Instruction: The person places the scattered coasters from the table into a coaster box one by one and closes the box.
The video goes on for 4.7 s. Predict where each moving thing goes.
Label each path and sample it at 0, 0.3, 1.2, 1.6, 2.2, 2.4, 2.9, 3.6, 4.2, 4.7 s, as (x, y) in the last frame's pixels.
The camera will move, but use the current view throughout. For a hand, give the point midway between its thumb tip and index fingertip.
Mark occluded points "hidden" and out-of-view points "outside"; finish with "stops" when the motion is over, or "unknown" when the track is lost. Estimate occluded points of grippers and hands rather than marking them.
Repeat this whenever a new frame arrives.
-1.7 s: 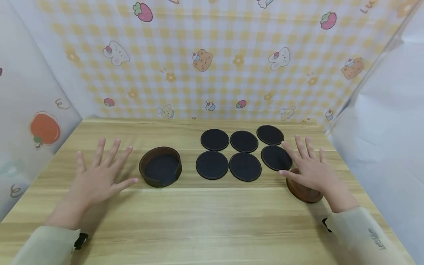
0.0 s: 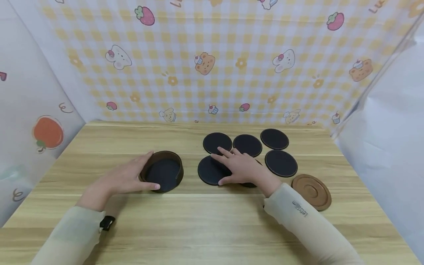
black round coaster: (213, 170) (213, 170) (211, 173) (211, 174) (205, 170) (200, 169) (180, 166) (159, 169) stops
right hand: (212, 170) (208, 173) (207, 178) (207, 179) (200, 176) (195, 175) (175, 173) (155, 175) stops

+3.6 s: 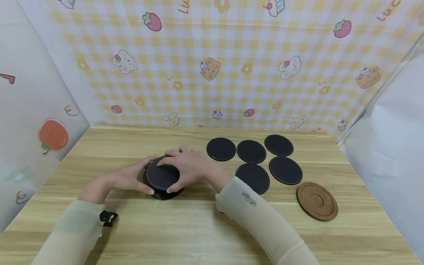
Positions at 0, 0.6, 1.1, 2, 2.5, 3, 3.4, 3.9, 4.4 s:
right hand: (158, 180) (155, 181) (156, 181) (192, 165) (207, 156) (212, 154) (213, 152) (213, 155) (212, 158)

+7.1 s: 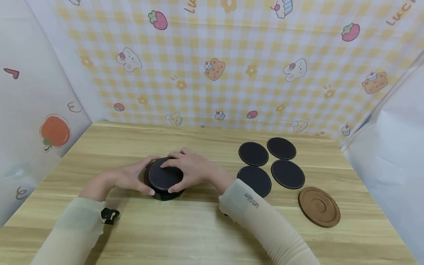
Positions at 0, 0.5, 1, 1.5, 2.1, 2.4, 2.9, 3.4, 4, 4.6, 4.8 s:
black round coaster: (254, 181) (254, 181) (254, 181) (254, 181) (254, 181) (254, 181) (254, 182) (252, 185) (248, 186) (235, 184) (228, 184)
right hand: (161, 180) (159, 181) (165, 181) (191, 182) (231, 180) (242, 182) (250, 185) (247, 190) (243, 190) (229, 187) (223, 187)

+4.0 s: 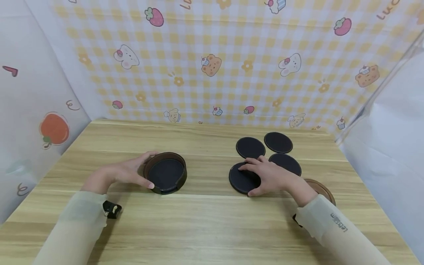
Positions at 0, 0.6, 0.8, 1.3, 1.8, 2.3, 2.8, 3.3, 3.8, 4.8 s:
black round coaster: (245, 177) (232, 175) (226, 175) (214, 174) (199, 171) (183, 169) (174, 169) (167, 169) (164, 169) (161, 169)
right hand: (241, 183) (227, 181) (222, 181) (209, 179) (194, 177) (178, 175) (169, 175) (162, 175) (159, 175) (157, 176)

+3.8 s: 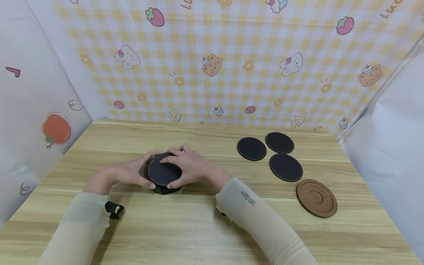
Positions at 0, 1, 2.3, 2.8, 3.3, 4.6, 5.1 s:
right hand: (160, 175) (157, 176) (185, 167) (206, 157) (228, 154) (245, 151) (245, 152)

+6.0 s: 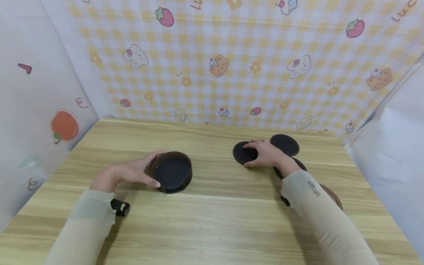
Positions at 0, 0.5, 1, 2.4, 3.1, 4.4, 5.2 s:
black round coaster: (247, 153) (239, 154) (230, 154) (189, 161) (173, 166) (169, 168) (172, 171)
right hand: (242, 156) (234, 157) (226, 158) (184, 168) (168, 173) (164, 175) (177, 176)

